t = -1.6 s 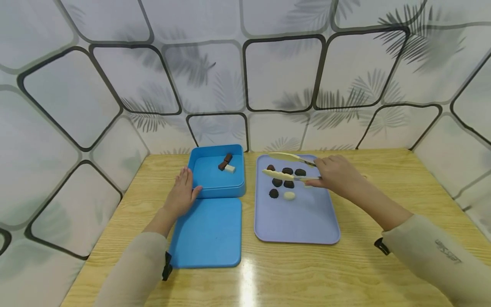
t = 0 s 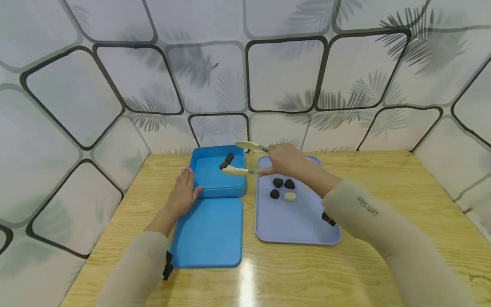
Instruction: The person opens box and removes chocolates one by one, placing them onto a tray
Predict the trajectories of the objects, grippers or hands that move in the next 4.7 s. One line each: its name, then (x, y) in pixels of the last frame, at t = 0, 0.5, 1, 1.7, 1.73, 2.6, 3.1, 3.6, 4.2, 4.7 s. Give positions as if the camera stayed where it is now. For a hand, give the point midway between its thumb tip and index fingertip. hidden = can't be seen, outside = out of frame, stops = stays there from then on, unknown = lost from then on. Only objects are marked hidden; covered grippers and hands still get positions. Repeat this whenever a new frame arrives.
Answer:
cream-tipped metal tongs: (257, 160) (249, 164) (237, 166) (232, 173) (232, 173) (233, 166) (241, 174) (260, 179) (295, 196) (303, 214)
white rectangular chocolate: (231, 167) (231, 167) (231, 167) (227, 169) (226, 169) (213, 162) (214, 171) (230, 175) (262, 193) (275, 211)
right hand: (266, 167) (258, 173) (244, 177) (238, 179) (239, 180) (246, 176) (253, 176) (273, 182) (307, 199) (318, 216)

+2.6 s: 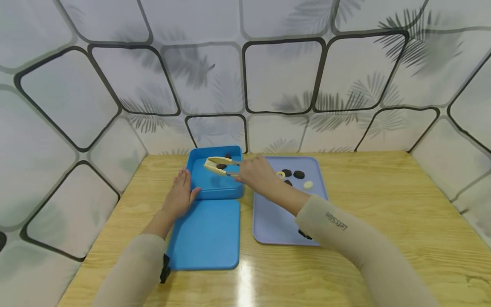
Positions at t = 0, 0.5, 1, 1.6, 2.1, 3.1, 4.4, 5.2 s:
cream-tipped metal tongs: (230, 168) (238, 175) (257, 181) (292, 198) (301, 216) (308, 221) (295, 200) (273, 178)
white rectangular chocolate: (210, 164) (211, 173) (228, 177) (260, 195) (272, 213) stops
right hand: (244, 178) (251, 177) (271, 184) (305, 201) (315, 218) (317, 222) (300, 201) (281, 182)

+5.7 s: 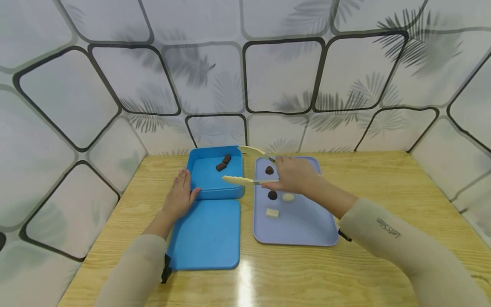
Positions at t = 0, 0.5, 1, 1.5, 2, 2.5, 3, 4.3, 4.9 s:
cream-tipped metal tongs: (262, 169) (249, 165) (240, 164) (231, 168) (230, 167) (231, 168) (234, 167) (250, 172) (265, 182)
brown rectangular chocolate: (221, 166) (221, 166) (221, 166) (221, 166) (222, 165) (222, 165) (218, 165) (221, 164) (231, 176)
right hand: (271, 178) (257, 178) (245, 177) (238, 176) (237, 175) (239, 175) (242, 176) (265, 182) (280, 188)

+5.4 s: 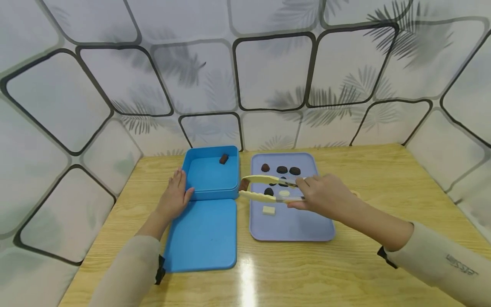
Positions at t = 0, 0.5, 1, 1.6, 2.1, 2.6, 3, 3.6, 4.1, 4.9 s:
cream-tipped metal tongs: (278, 190) (296, 200) (313, 210) (321, 212) (319, 212) (321, 211) (320, 202) (318, 196) (314, 189) (300, 172)
brown rectangular chocolate: (244, 185) (257, 196) (277, 206) (288, 209) stops
right hand: (294, 195) (310, 204) (329, 211) (336, 215) (331, 215) (331, 213) (331, 206) (332, 205) (326, 197) (311, 178)

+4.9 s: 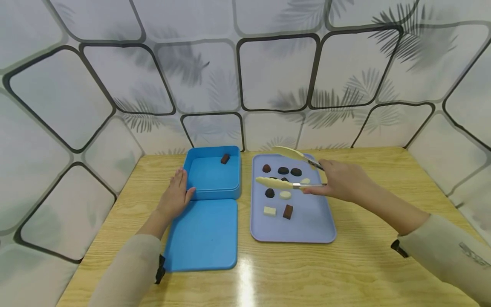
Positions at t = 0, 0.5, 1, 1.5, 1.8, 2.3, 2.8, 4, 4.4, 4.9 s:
cream-tipped metal tongs: (302, 173) (288, 164) (269, 154) (256, 149) (251, 149) (244, 157) (232, 157) (232, 163) (234, 167) (236, 170)
brown rectangular chocolate: (225, 159) (225, 159) (225, 159) (225, 159) (225, 159) (225, 159) (225, 159) (222, 163) (219, 168) (216, 170)
right hand: (313, 179) (299, 174) (282, 165) (266, 159) (260, 160) (252, 167) (240, 164) (241, 171) (243, 174) (247, 177)

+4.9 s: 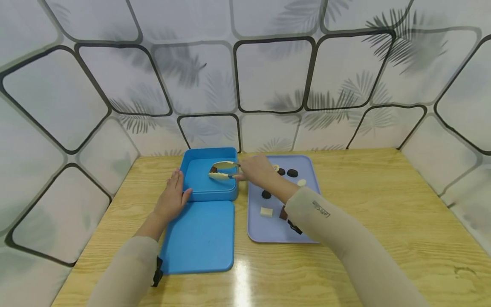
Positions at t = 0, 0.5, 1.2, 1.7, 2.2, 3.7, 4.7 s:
cream-tipped metal tongs: (232, 171) (232, 172) (245, 169) (264, 171) (286, 174) (334, 197) (332, 203)
brown rectangular chocolate: (213, 171) (208, 170) (216, 167) (231, 169) (250, 170) (300, 193) (296, 202)
right hand: (243, 178) (244, 177) (257, 174) (275, 174) (298, 176) (349, 202) (344, 207)

